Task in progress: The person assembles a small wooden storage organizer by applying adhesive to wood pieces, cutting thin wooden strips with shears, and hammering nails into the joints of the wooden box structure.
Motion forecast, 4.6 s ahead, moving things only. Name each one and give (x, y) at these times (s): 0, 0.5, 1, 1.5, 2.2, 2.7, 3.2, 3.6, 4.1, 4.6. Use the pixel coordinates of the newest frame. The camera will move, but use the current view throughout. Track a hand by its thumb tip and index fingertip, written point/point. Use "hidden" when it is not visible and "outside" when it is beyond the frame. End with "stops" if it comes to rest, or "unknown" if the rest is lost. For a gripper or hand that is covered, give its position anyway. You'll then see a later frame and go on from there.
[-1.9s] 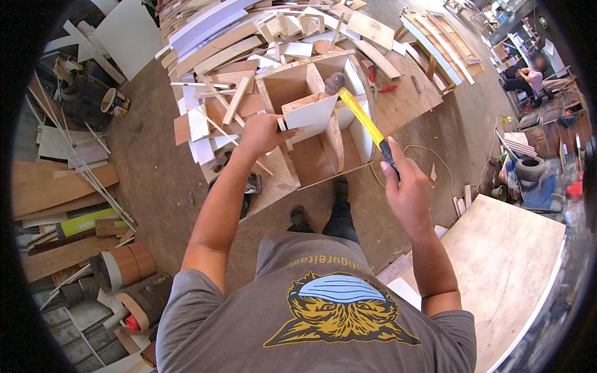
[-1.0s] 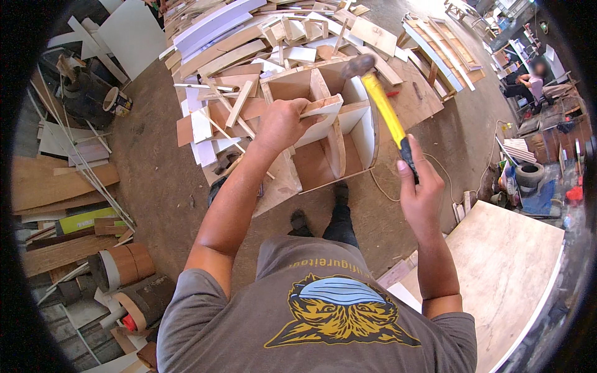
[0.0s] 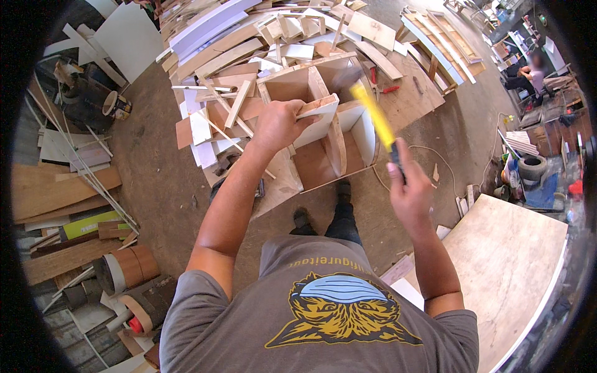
yellow-handled hammer: (375, 114) (378, 109) (373, 111) (360, 123) (371, 114) (358, 125) (360, 129) (389, 117) (389, 108) (362, 123)
right hand: (395, 165)/(405, 138) (393, 165)/(400, 136) (391, 164)/(396, 136) (385, 169)/(389, 141) (391, 168)/(395, 140) (382, 170)/(386, 143) (380, 174)/(384, 146) (392, 171)/(406, 144) (396, 165)/(407, 136) (385, 171)/(390, 141)

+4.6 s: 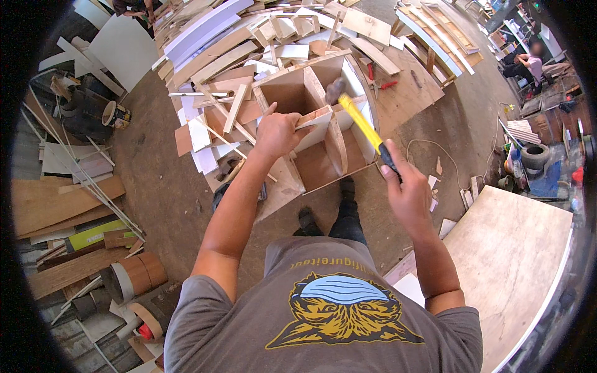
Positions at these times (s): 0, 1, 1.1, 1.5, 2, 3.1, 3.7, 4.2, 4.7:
yellow-handled hammer: (361, 122) (357, 131) (357, 131) (380, 110) (355, 132) (315, 180) (316, 180) (359, 81) (296, 106)
white-faced wooden divider panel: (312, 127) (314, 127) (315, 128) (314, 128) (314, 130) (310, 132) (309, 130) (312, 133) (321, 153)
left hand: (310, 130)/(299, 128) (312, 131)/(300, 130) (312, 132)/(299, 131) (312, 131)/(299, 131) (313, 135)/(298, 131) (308, 136)/(292, 133) (306, 138)/(290, 132) (314, 182)/(319, 177) (301, 173)/(304, 167)
right hand: (387, 171)/(391, 140) (379, 174)/(384, 149) (379, 176)/(381, 148) (393, 167)/(402, 136) (380, 175)/(380, 147) (323, 205)/(324, 210) (320, 204)/(322, 205) (407, 108)/(403, 89) (318, 101)/(322, 103)

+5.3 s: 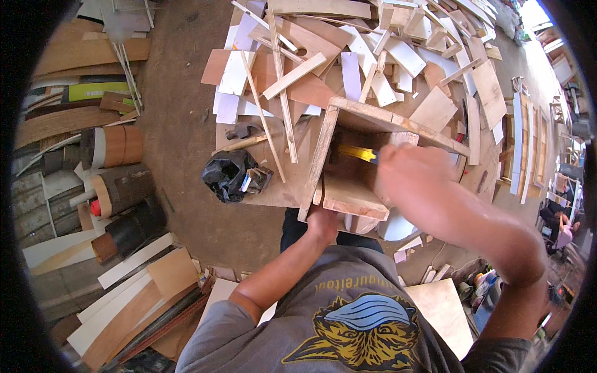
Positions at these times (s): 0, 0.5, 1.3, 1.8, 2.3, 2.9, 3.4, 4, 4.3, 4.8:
yellow-handled hammer: (362, 154) (394, 239) (310, 227) (311, 215) (312, 211) (319, 230) (308, 235) (311, 221) stops
white-faced wooden divider panel: (353, 200) (357, 214) (316, 141) (311, 141) (311, 144) (310, 145) (322, 152) (331, 170) (327, 173) (321, 170)
left hand: (320, 193)/(331, 185) (333, 209)/(323, 200) (321, 149)/(314, 141) (318, 151)/(310, 143) (316, 153)/(309, 144) (314, 157)/(307, 147) (316, 165)/(312, 153) (326, 180)/(325, 168) stops
right hand: (399, 187)/(397, 175) (382, 290)/(389, 283) (302, 258)/(310, 245) (307, 247)/(311, 234) (304, 242)/(309, 231) (301, 263)/(308, 253) (291, 247)/(284, 243) (304, 224)/(297, 224) stops

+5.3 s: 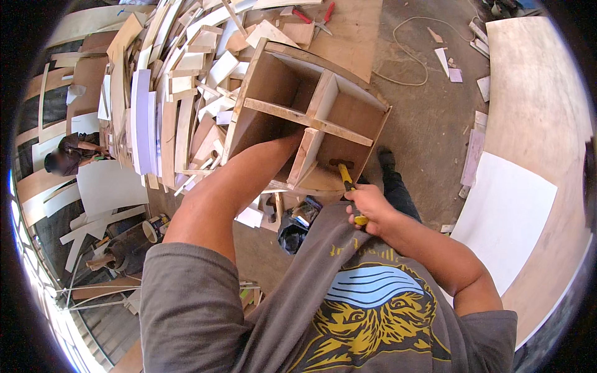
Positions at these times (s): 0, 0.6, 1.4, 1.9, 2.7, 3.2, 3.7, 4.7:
yellow-handled hammer: (347, 179) (337, 182) (363, 173) (377, 164) (351, 135) (346, 141) (349, 142) (354, 138)
white-faced wooden divider panel: (306, 157) (306, 156) (305, 155) (312, 141) (315, 132) stops
left hand: (316, 155)/(309, 154) (316, 154)/(309, 153) (316, 147)/(307, 146) (318, 154)/(309, 145) (312, 144)/(305, 142) (309, 151)/(309, 142) (310, 149)/(306, 145) (311, 149)/(306, 146)
right hand: (345, 193)/(345, 195) (341, 192)/(342, 194) (373, 206)/(377, 205) (406, 211)/(408, 189) (393, 167)/(381, 142) (394, 173)/(379, 149) (394, 171)/(379, 143) (405, 168)/(395, 138)

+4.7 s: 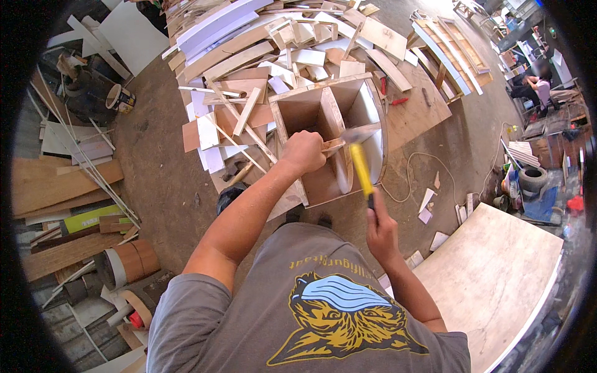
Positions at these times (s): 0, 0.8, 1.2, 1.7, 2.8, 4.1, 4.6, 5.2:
yellow-handled hammer: (362, 169) (375, 167) (378, 168) (353, 169) (362, 164) stops
right hand: (374, 213)/(384, 189) (377, 212)/(387, 187) (376, 211)/(386, 187) (364, 209)/(370, 186) (370, 209)/(377, 184) (376, 206)/(381, 182) stops

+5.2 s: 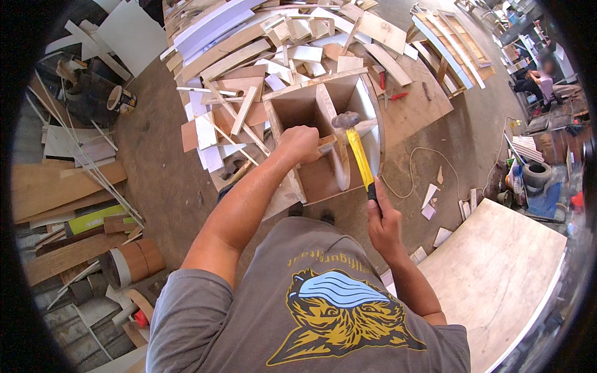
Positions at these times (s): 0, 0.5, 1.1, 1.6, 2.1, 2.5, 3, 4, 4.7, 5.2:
yellow-handled hammer: (360, 158) (353, 163) (365, 159) (357, 161) (356, 163) (348, 167) (352, 163) (351, 163) (330, 164) (314, 170)
white-faced wooden divider panel: (325, 144) (321, 146) (325, 143) (326, 144) (325, 146) (323, 145) (323, 145) (322, 145) (313, 150) (313, 150)
left hand: (314, 154)/(307, 149) (316, 159)/(308, 150) (311, 153)/(312, 149) (310, 153)/(312, 150) (311, 153)/(314, 150) (312, 155)/(310, 148) (312, 155)/(309, 147) (311, 154)/(314, 148) (294, 161)/(270, 131) (301, 161)/(273, 133)
right hand: (369, 202)/(376, 176) (365, 200)/(369, 179) (372, 199)/(378, 177) (368, 202)/(373, 179) (365, 202)/(372, 179) (361, 204)/(367, 180) (364, 200)/(370, 178) (367, 199)/(372, 177) (352, 200)/(355, 189) (341, 202)/(337, 176)

